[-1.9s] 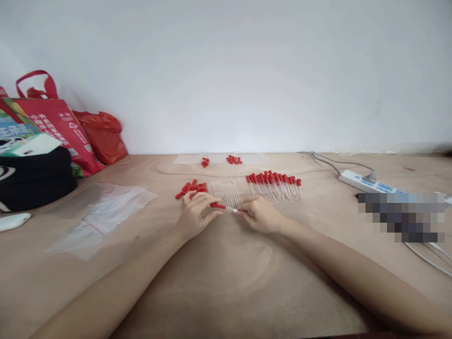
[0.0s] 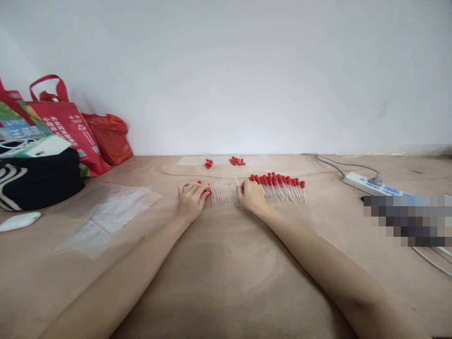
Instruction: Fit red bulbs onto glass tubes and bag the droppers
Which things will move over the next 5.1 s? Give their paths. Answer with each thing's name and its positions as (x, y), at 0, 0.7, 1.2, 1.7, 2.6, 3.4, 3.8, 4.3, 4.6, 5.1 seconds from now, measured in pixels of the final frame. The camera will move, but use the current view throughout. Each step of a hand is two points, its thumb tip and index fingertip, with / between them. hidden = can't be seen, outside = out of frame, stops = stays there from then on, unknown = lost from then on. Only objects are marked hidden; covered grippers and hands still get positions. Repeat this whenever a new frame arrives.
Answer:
red rubber bulb: (207, 191) (222, 207) (227, 212) (228, 216) (229, 216) (269, 179) hidden hidden hidden hidden
clear glass tube: (238, 185) (249, 207) (241, 211) (241, 215) (238, 216) hidden hidden hidden hidden hidden
red rubber bulb: hidden hidden hidden hidden hidden hidden hidden (202, 197) (215, 200) (228, 212)
clear glass tube: hidden hidden hidden hidden hidden hidden hidden (234, 194) (246, 187) (244, 212)
left hand: (208, 191)/(210, 190) (226, 210)/(227, 206) (232, 215)/(233, 212) (233, 217)/(233, 217) (233, 218)/(238, 214) (207, 200)/(204, 196) (207, 198)/(204, 195) (204, 198)/(203, 198) (213, 203)/(218, 198) (231, 214)/(232, 213)
right hand: (240, 187)/(242, 189) (254, 209)/(249, 208) (248, 213)/(241, 212) (248, 217)/(241, 216) (241, 218)/(236, 218) (265, 183)/(267, 181) (241, 191)/(244, 195) (235, 193)/(239, 199) (247, 191)/(246, 191) (250, 216)/(243, 215)

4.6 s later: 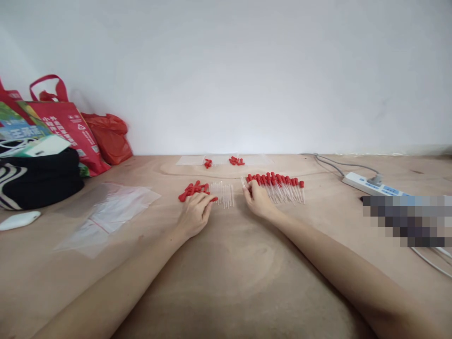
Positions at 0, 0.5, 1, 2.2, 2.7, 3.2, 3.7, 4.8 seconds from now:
red rubber bulb: (213, 200) (226, 212) (227, 218) (256, 178) (268, 180) hidden hidden hidden
clear glass tube: (245, 187) (242, 212) (240, 218) (263, 189) hidden hidden hidden hidden
red rubber bulb: hidden hidden hidden hidden hidden hidden (201, 202) (223, 214)
clear glass tube: hidden hidden hidden hidden hidden hidden (231, 196) (241, 212)
left hand: (212, 203)/(216, 198) (229, 214)/(230, 213) (231, 219)/(231, 221) (206, 200)/(205, 189) (200, 199)/(199, 194) (200, 198)/(194, 199) (203, 204)/(202, 205) (227, 216)/(229, 215)
right hand: (246, 191)/(244, 191) (248, 216)/(241, 215) (247, 218)/(240, 217) (261, 187)/(259, 185) (265, 185)/(267, 182) (234, 193)/(239, 196) (231, 193)/(234, 198) (249, 216)/(241, 215)

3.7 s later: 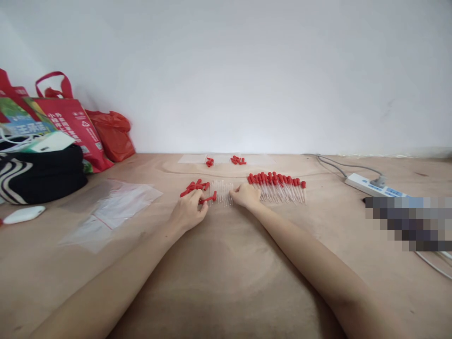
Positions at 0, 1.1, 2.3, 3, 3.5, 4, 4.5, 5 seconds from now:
red rubber bulb: (203, 200) (225, 212) (227, 221) (235, 194) (262, 179) hidden hidden hidden
clear glass tube: (232, 195) (242, 211) (239, 220) (247, 203) hidden hidden hidden hidden
red rubber bulb: (215, 196) (215, 196) (215, 196) (215, 196) (215, 196) (213, 194) (210, 191) (223, 203)
clear glass tube: hidden hidden hidden hidden hidden hidden (229, 193) (243, 203)
left hand: (204, 202)/(204, 203) (228, 215)/(230, 213) (233, 223)/(232, 224) (223, 207)/(223, 193) (216, 199)/(211, 196) (215, 196)/(210, 196) (211, 195)/(213, 192) (225, 206)/(227, 203)
right hand: (232, 192)/(235, 197) (250, 215)/(242, 214) (244, 220)/(242, 225) (249, 204)/(246, 206) (261, 182)/(264, 179) (231, 191)/(236, 196) (229, 190)/(233, 196) (252, 208)/(246, 206)

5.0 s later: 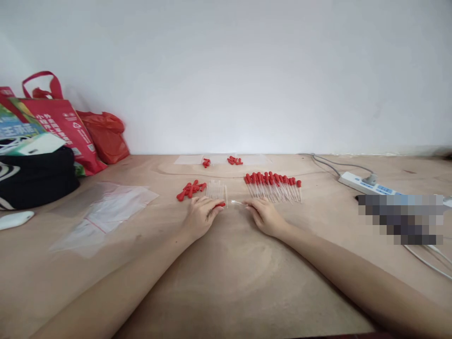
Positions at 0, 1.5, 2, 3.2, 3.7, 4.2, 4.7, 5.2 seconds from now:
red rubber bulb: (220, 204) (224, 217) (226, 219) hidden hidden hidden hidden hidden
clear glass tube: (240, 203) (236, 216) (234, 219) hidden hidden hidden hidden hidden
red rubber bulb: hidden hidden hidden (202, 187) (203, 183) (221, 204) (222, 211) (225, 212)
clear glass tube: hidden hidden hidden (226, 195) (226, 191) (246, 205) (242, 212) (241, 212)
left hand: (222, 207)/(224, 204) (229, 218)/(228, 221) (229, 220)/(229, 222) (204, 187)/(201, 189) (200, 185)/(201, 185) (216, 208)/(227, 201) (225, 212)/(218, 211) (229, 214)/(226, 207)
right hand: (249, 209)/(243, 207) (242, 217)/(239, 221) (237, 217)/(236, 226) (228, 190)/(233, 194) (228, 193)/(231, 196) (255, 210)/(246, 207) (251, 214)/(244, 213) (249, 215)/(243, 216)

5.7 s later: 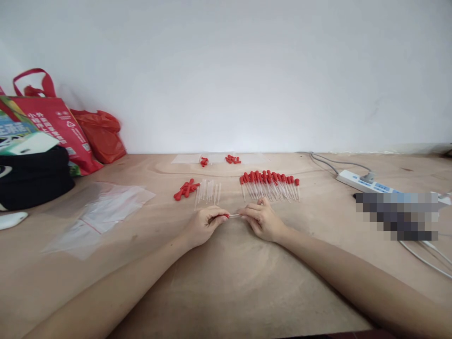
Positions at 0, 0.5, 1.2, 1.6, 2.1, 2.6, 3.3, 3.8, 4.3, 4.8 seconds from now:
red rubber bulb: (224, 216) (222, 221) (237, 182) (238, 181) (230, 181) (221, 185) (217, 187) stops
clear glass tube: (237, 216) (234, 219) (244, 191) hidden hidden hidden (227, 197) stops
red rubber bulb: hidden hidden hidden hidden (183, 192) (202, 195) (219, 213) (222, 216) (222, 218) (221, 220)
clear glass tube: hidden hidden hidden hidden (218, 192) (226, 184) (236, 212) (235, 215) (234, 215) (232, 218)
left hand: (227, 218)/(231, 219) (228, 221)/(231, 223) (198, 192)/(197, 186) (193, 192)/(190, 188) (188, 190)/(184, 191) (202, 197)/(202, 193) (225, 215)/(224, 214) (226, 217)/(226, 219) (227, 218)/(226, 221) (227, 220)/(226, 223)
right hand: (245, 217)/(236, 216) (242, 220)/(237, 223) (243, 192)/(241, 185) (240, 188)/(240, 186) (218, 192)/(221, 194) (226, 187)/(230, 188) (244, 214)/(237, 213) (244, 216)/(234, 215) (244, 216)/(237, 218) (238, 218)/(234, 222)

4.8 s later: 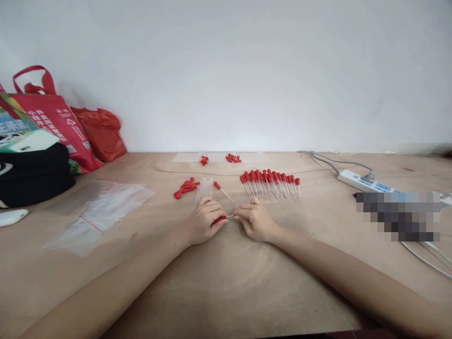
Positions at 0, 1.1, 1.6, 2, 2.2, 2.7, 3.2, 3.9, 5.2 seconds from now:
red rubber bulb: (220, 218) (235, 179) hidden hidden hidden (235, 179) stops
clear glass tube: (232, 217) hidden hidden hidden hidden hidden (242, 191) stops
red rubber bulb: hidden hidden hidden hidden hidden hidden (190, 188) (195, 186) (224, 213)
clear glass tube: hidden hidden (212, 191) (212, 191) (212, 191) (212, 191) (211, 189) (220, 188) (236, 213)
left hand: (227, 219)/(226, 222) (194, 193)/(191, 192) (188, 191)/(186, 185) (189, 190)/(188, 187) (189, 189)/(189, 185) (189, 188)/(192, 179) (192, 188)/(195, 186) (193, 187)/(197, 188) (227, 215)/(229, 216)
right hand: (238, 216)/(234, 221) (233, 185)/(236, 186) (231, 191)/(229, 183) (239, 186)/(238, 181) (236, 186)/(237, 182) (227, 187)/(228, 186) (209, 193)/(213, 195) (222, 196)/(226, 196) (245, 214)/(238, 213)

